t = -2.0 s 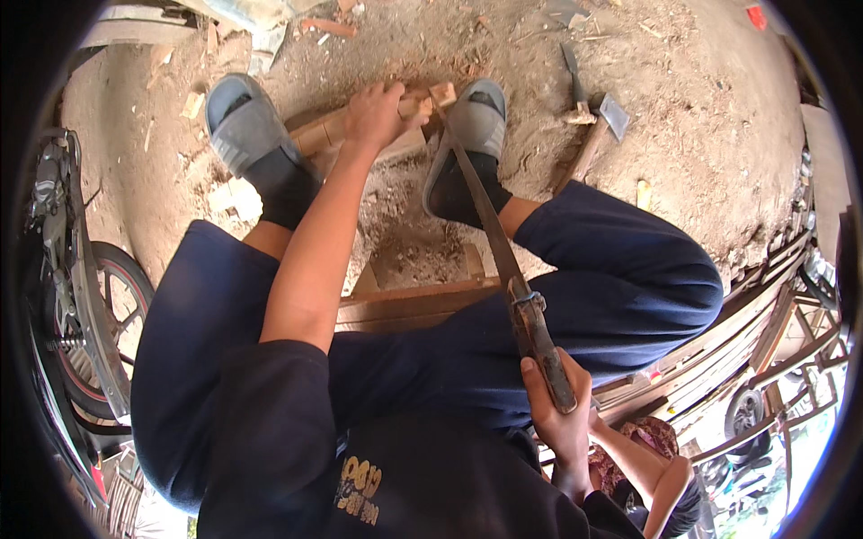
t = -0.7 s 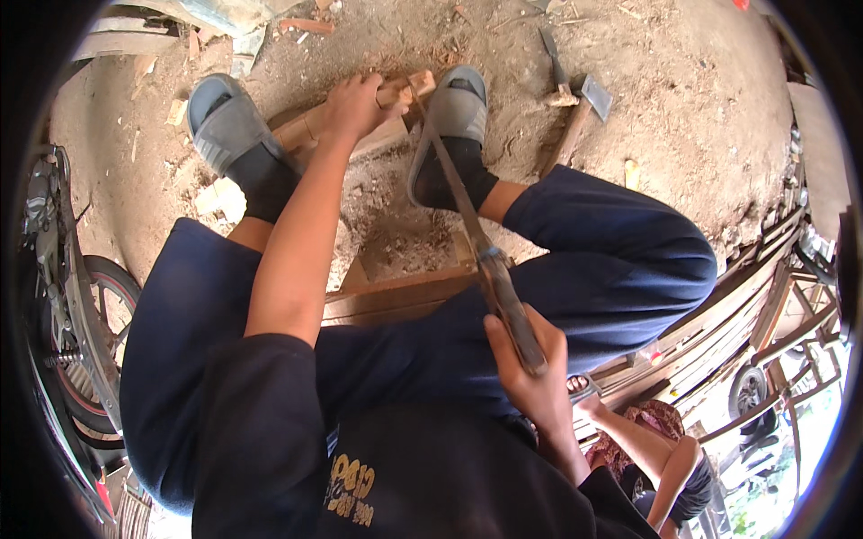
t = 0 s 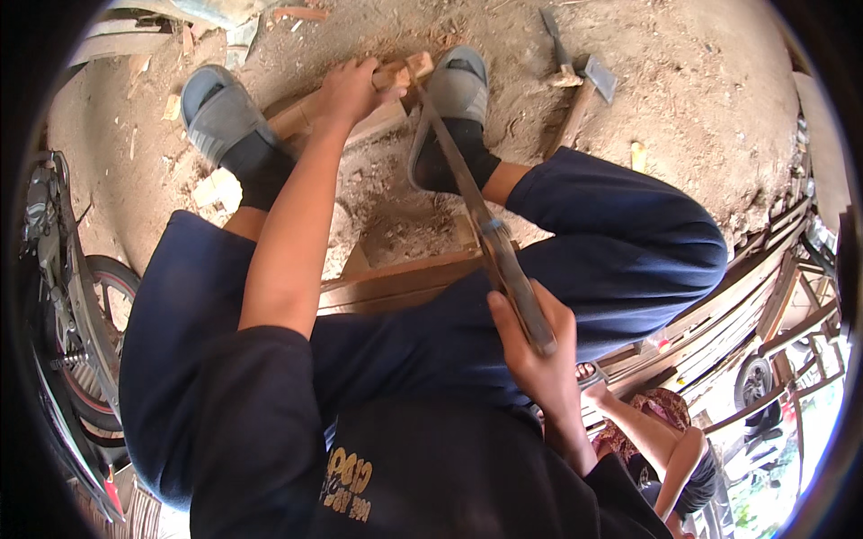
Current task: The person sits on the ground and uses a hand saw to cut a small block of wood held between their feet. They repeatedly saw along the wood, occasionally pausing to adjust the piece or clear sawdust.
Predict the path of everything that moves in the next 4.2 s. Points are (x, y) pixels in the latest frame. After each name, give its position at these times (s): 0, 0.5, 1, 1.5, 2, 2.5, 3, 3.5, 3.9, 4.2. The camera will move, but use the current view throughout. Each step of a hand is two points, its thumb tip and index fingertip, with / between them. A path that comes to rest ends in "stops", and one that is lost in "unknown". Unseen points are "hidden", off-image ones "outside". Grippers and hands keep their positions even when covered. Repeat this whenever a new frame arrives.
hand saw: (481, 216) (498, 248) (472, 196) (491, 256) (462, 195) (467, 211) (464, 207) (474, 219) (484, 256) (489, 251)
right hand: (497, 308)/(512, 329) (503, 322)/(517, 341) (485, 292)/(492, 306) (485, 315)/(494, 326) (467, 283)/(482, 306) (479, 295)/(490, 310) (473, 289)/(485, 299) (482, 297)/(493, 313) (481, 317)/(495, 333) (493, 317)/(504, 337)

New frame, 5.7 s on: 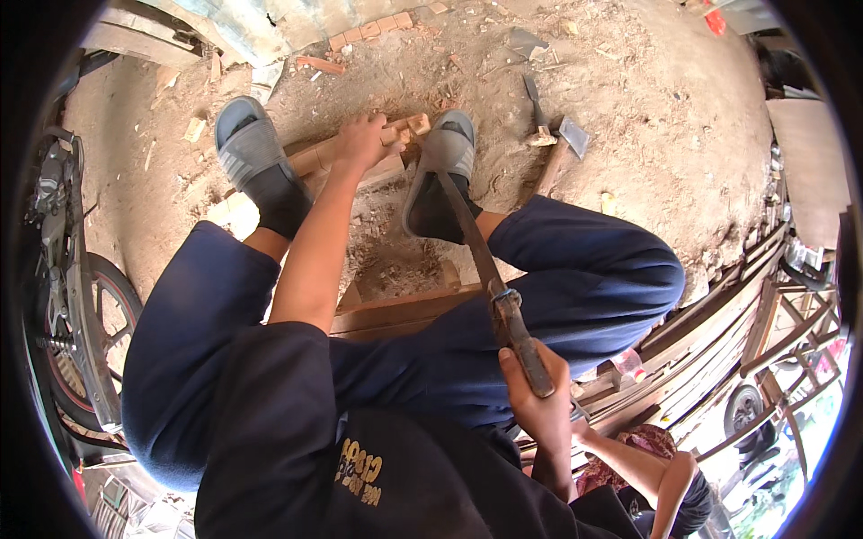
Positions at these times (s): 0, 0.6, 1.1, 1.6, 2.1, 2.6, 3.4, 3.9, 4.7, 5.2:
hand saw: (494, 283) (486, 289) (485, 275) (479, 279) (491, 299) (486, 270) (474, 275) (459, 239) (475, 284) (456, 240)
right hand: (504, 352)/(510, 370) (501, 359)/(506, 374) (503, 341)/(508, 358) (494, 347)/(500, 364) (515, 368)/(519, 381) (504, 337)/(510, 355) (477, 330)/(484, 346) (473, 308)/(483, 324) (481, 334)/(487, 349) (472, 312)/(477, 325)

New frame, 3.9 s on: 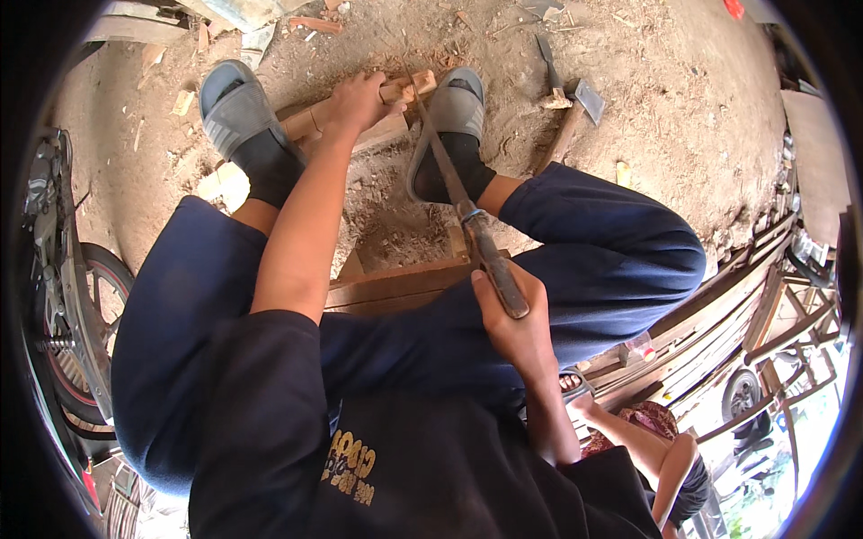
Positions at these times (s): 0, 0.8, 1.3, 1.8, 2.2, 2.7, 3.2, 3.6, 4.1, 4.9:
hand saw: (464, 208) (482, 258) (460, 209) (480, 255) (482, 253) (473, 230) (487, 253) (488, 255) (534, 263) (484, 222)
notched length of wood: (355, 105) (349, 112) (354, 107) (351, 107) (346, 103) (349, 107) (342, 108) (348, 108) (355, 115) (353, 125)
left hand: (399, 107)/(377, 83) (397, 110)/(376, 82) (398, 108)/(375, 83) (398, 113)/(376, 86) (394, 113)/(370, 88) (400, 110)/(376, 82) (396, 107)/(371, 78) (399, 107)/(373, 81) (404, 112)/(373, 88) (412, 126)/(382, 90)
right hand: (480, 284)/(491, 301) (489, 314)/(495, 330) (479, 289)/(484, 302) (490, 317)/(499, 336) (488, 321)/(497, 340) (481, 309)/(489, 327) (496, 315)/(502, 332) (501, 330)/(510, 350) (537, 355)/(543, 365) (500, 297)/(509, 318)

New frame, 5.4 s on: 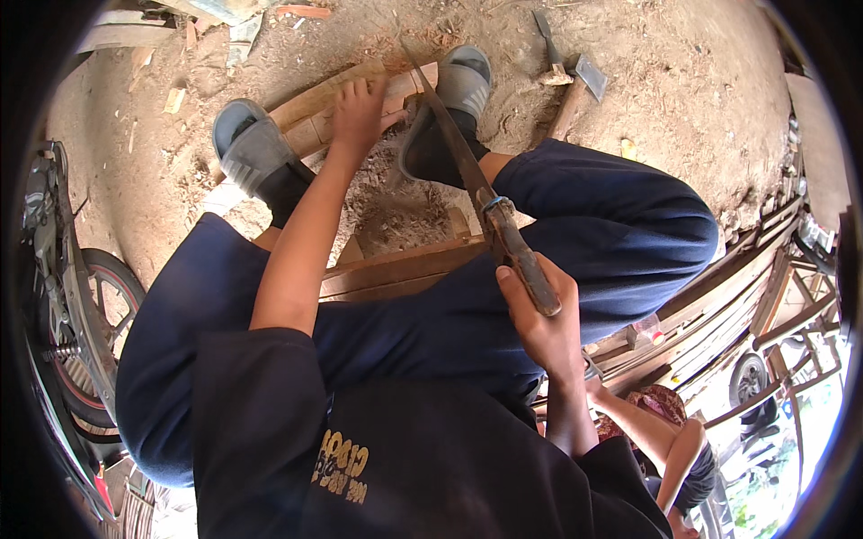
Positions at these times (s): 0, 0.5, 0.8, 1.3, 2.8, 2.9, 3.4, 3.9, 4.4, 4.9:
hand saw: (484, 195) (486, 200) (486, 203) (491, 234) (483, 240) (453, 187) (466, 224) (472, 219) (475, 207) (463, 201)
notched length of wood: (351, 109) (349, 107) (347, 101) (354, 99) (346, 95) (344, 93) (345, 93) (339, 90) (353, 87) (340, 90)
left hand: (400, 112)/(380, 79) (395, 113)/(380, 73) (393, 113)/(378, 64) (395, 114)/(379, 73) (395, 95)/(364, 74) (396, 93)/(365, 73) (398, 90)/(368, 66) (390, 90)/(361, 67) (405, 88)/(377, 64) (391, 90)/(360, 67)
right hand: (502, 270)/(512, 291) (503, 276)/(515, 296) (503, 279)/(515, 299) (503, 323)/(516, 346) (487, 306)/(500, 327) (469, 259)/(484, 283) (468, 295)/(481, 313) (478, 292)/(489, 313) (477, 278)/(490, 297) (475, 286)/(481, 292)

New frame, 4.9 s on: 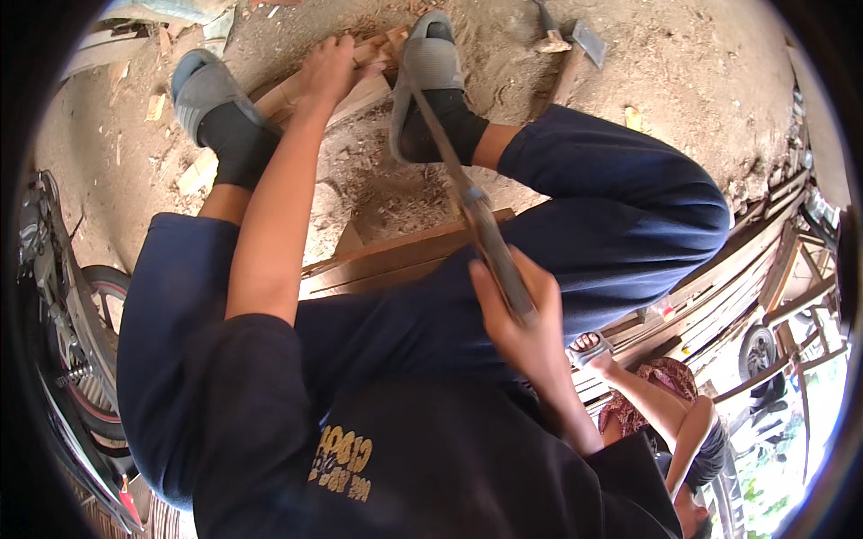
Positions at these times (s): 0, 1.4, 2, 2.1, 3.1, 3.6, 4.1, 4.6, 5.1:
hand saw: (464, 185) (464, 170) (470, 199) (464, 172) (459, 172) (457, 179) (461, 177) (486, 224) (454, 156)
right hand: (480, 275)/(487, 280) (480, 253)/(494, 272) (481, 273)/(492, 287) (476, 253)/(490, 271) (483, 269)/(492, 282) (469, 258)/(482, 280) (479, 259)/(491, 280) (501, 301)/(503, 313) (483, 244)/(489, 255)

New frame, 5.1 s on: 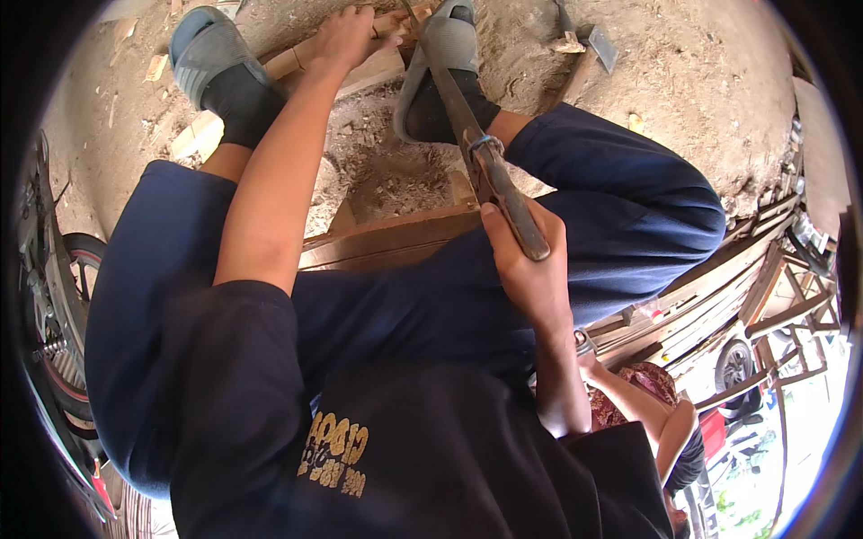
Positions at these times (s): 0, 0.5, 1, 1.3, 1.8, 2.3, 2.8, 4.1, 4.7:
hand saw: (472, 136) (502, 196) (483, 125) (477, 124) (493, 167) (483, 168) (487, 145) (485, 137) (482, 146)
left hand: (396, 40)/(367, 9) (398, 45)/(365, 20) (395, 36)/(369, 19) (392, 54)/(357, 20) (381, 72)/(358, 17) (381, 69)/(361, 19) (373, 69)/(371, 20) (389, 64)/(380, 25) (375, 61)/(371, 22)
right hand: (495, 227)/(498, 239) (511, 265)/(516, 278) (481, 207)/(493, 229) (477, 201)/(489, 222) (492, 252)/(506, 271) (488, 257)/(500, 267) (480, 221)/(490, 237) (496, 224)/(508, 246) (495, 222)/(496, 230)

